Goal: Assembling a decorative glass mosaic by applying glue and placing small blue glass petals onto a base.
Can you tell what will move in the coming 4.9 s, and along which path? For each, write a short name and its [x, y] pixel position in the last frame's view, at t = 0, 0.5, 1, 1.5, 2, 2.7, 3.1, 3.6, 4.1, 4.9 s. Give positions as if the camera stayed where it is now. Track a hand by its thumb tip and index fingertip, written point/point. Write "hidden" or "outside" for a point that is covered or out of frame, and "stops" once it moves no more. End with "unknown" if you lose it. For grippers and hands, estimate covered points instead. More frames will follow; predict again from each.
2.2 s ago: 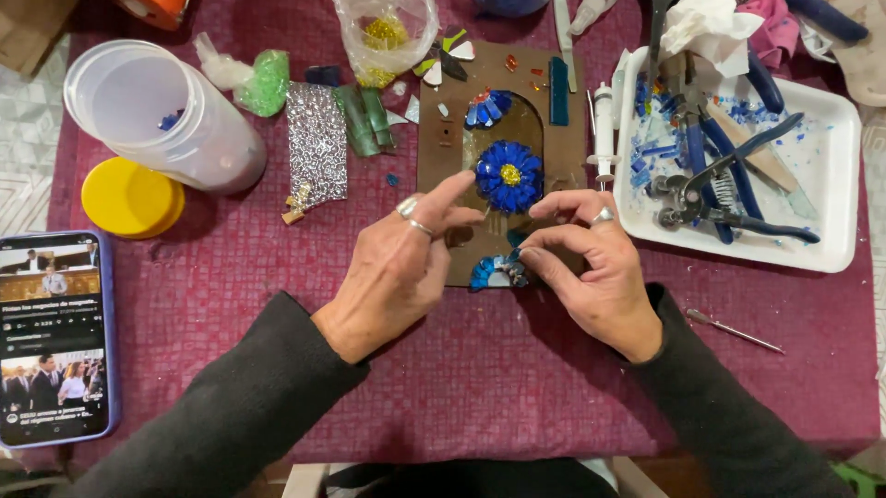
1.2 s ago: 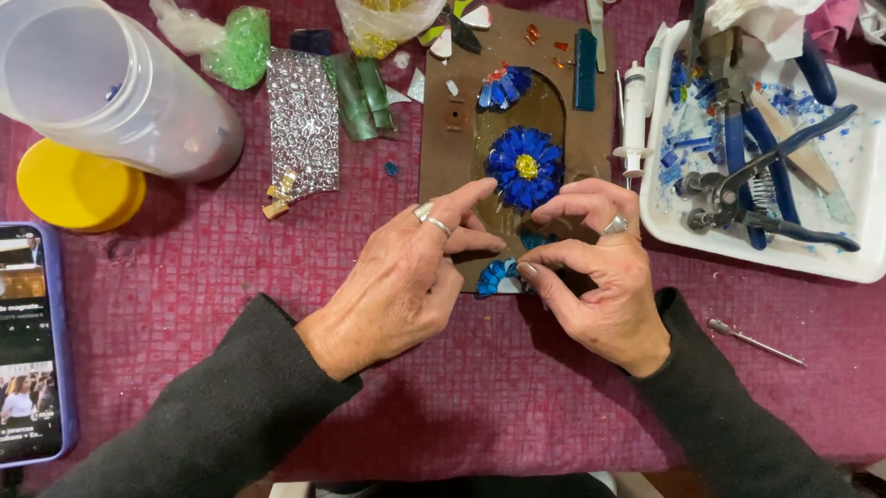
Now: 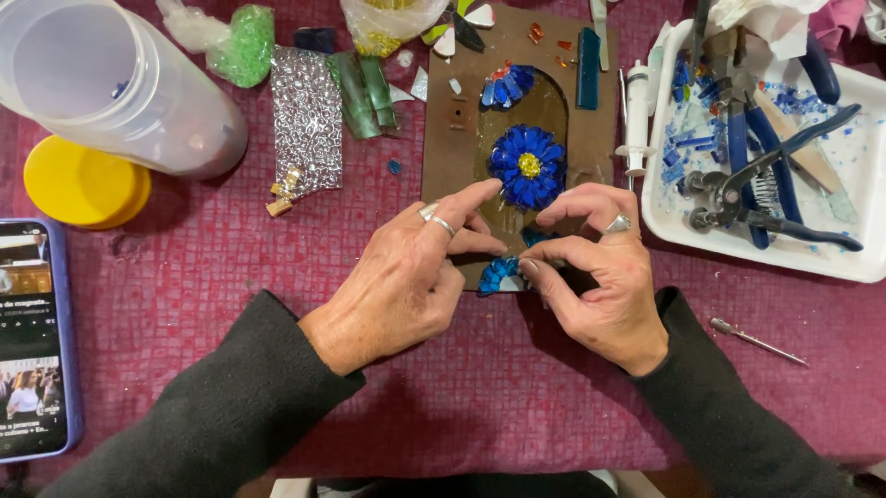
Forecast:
small teal glass petal: hidden [534, 236] [554, 229] [574, 222] [565, 243] [533, 257] [533, 261] [530, 262] stops
left hand: [438, 267]/[488, 176] [420, 234]/[452, 143] [421, 230]/[452, 147] [449, 259]/[495, 170] [458, 270]/[514, 185] [446, 269]/[500, 182] [449, 271]/[502, 180] stops
right hand: [527, 268]/[532, 259] [600, 219]/[600, 210] [531, 252]/[524, 225] [569, 242]/[579, 218] [582, 251]/[572, 235] [550, 264]/[542, 249] [551, 266]/[541, 252] [547, 269]/[538, 255] [545, 270]/[537, 256] [540, 267]/[536, 252]

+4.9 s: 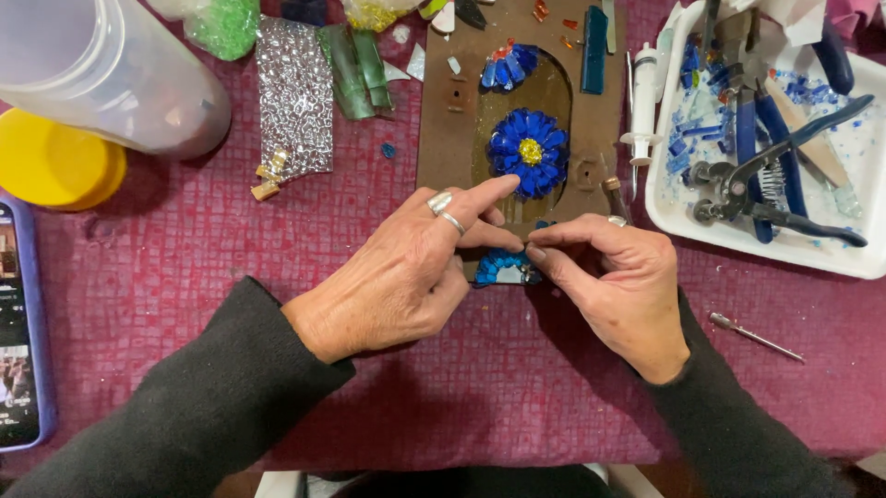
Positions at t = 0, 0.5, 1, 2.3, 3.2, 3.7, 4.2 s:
right hand: [538, 257]/[535, 241] [536, 253]/[536, 230] [536, 259]/[540, 223] [556, 244]/[555, 199] [556, 250]/[556, 201] [519, 271]/[539, 206] [528, 272]/[547, 202]

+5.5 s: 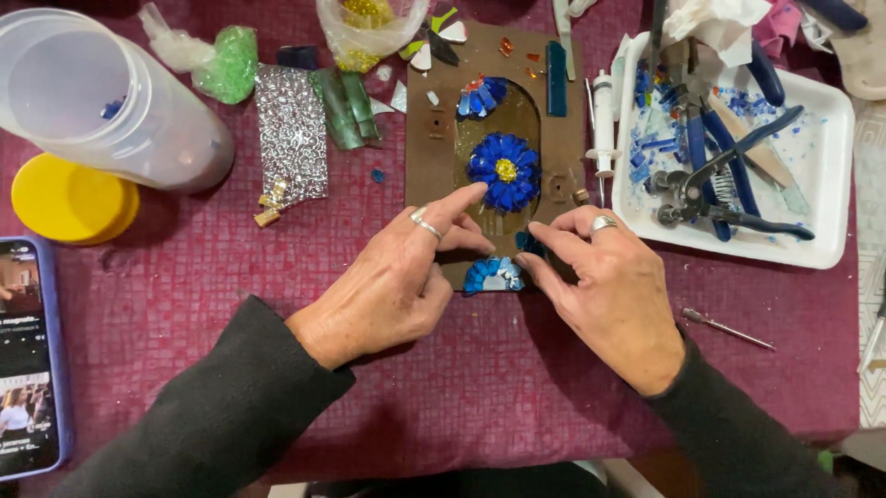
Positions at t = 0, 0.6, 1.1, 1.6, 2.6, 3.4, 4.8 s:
small teal glass petal: [523, 241] [520, 245] [513, 275] [503, 267] stops
right hand: [527, 260]/[535, 230] [524, 255]/[525, 233] [526, 280]/[526, 270] [514, 281]/[514, 268] [514, 268]/[516, 260] [510, 269]/[514, 264] [502, 281]/[509, 249]

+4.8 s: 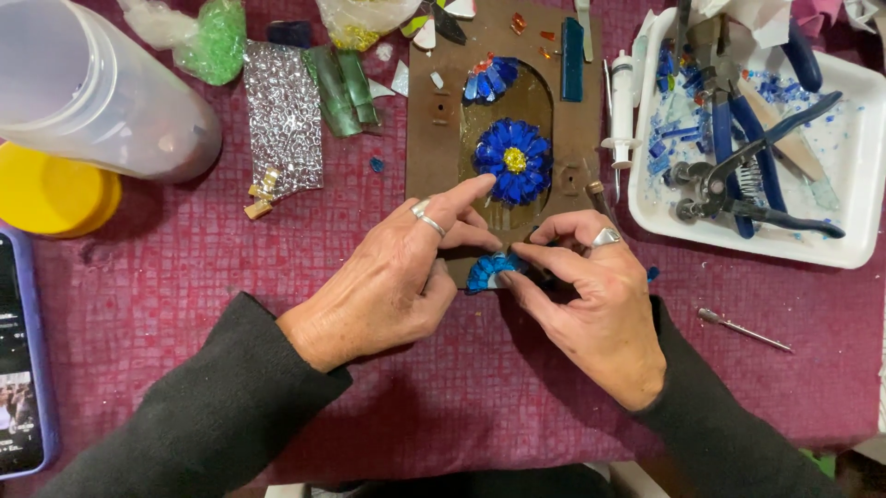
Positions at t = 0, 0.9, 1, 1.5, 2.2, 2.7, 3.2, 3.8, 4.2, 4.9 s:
small teal glass petal: hidden hidden hidden [547, 246] [547, 246] [547, 246] [547, 246] [547, 246] [547, 247] [524, 275]
left hand: [430, 268]/[483, 170] [430, 269]/[485, 174] [430, 270]/[485, 173] [471, 271]/[498, 178] [428, 193]/[411, 120] [448, 212]/[439, 136] [441, 208]/[440, 136] [444, 220]/[451, 146] [444, 220]/[448, 143] [443, 225]/[456, 152]
right hand: [510, 277]/[518, 244] [512, 277]/[520, 248] [513, 279]/[520, 244] [595, 228]/[592, 205] [638, 201]/[640, 178] [657, 160]/[644, 143] [590, 225]/[585, 201] [552, 258]/[552, 228] [555, 258]/[556, 236] [539, 285]/[536, 267]

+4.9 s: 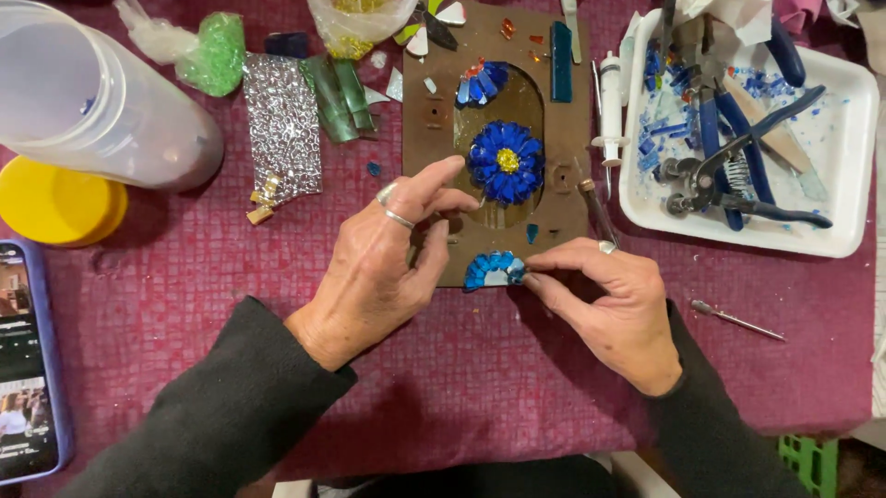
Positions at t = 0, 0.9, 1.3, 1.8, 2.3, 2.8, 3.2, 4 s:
left hand: [442, 224]/[453, 152] [442, 229]/[460, 162] [439, 229]/[457, 163] [487, 363]/[489, 348] [484, 348]/[478, 332] [484, 343]/[480, 325] stops

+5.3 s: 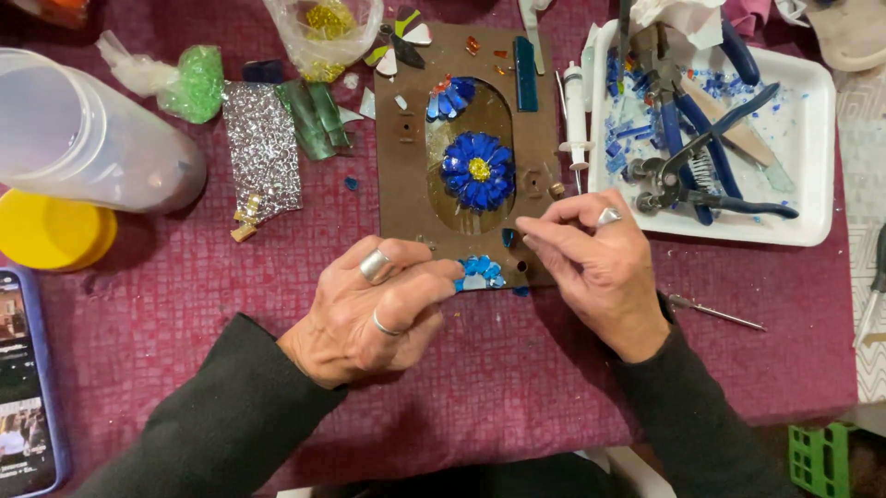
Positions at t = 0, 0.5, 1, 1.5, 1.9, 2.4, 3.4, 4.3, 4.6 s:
small dark teal glass petal: [522, 290] [522, 290] [522, 290] [518, 293] [512, 327] [512, 321] [497, 332] [494, 273] [495, 277]
left hand: [432, 289]/[444, 279] [421, 281]/[447, 262] [414, 266]/[441, 247] [428, 280]/[452, 264] [483, 365]/[514, 349] [479, 375]/[514, 357] [457, 370]/[480, 342] [452, 377]/[453, 344] [453, 348]/[443, 324]
right hand: [536, 231]/[532, 212] [522, 249]/[505, 227] [539, 302]/[542, 272] [525, 298]/[525, 286] [520, 324]/[519, 312] [517, 326]/[518, 318] [534, 350]/[511, 334] [502, 281]/[510, 272] [501, 287]/[547, 277]

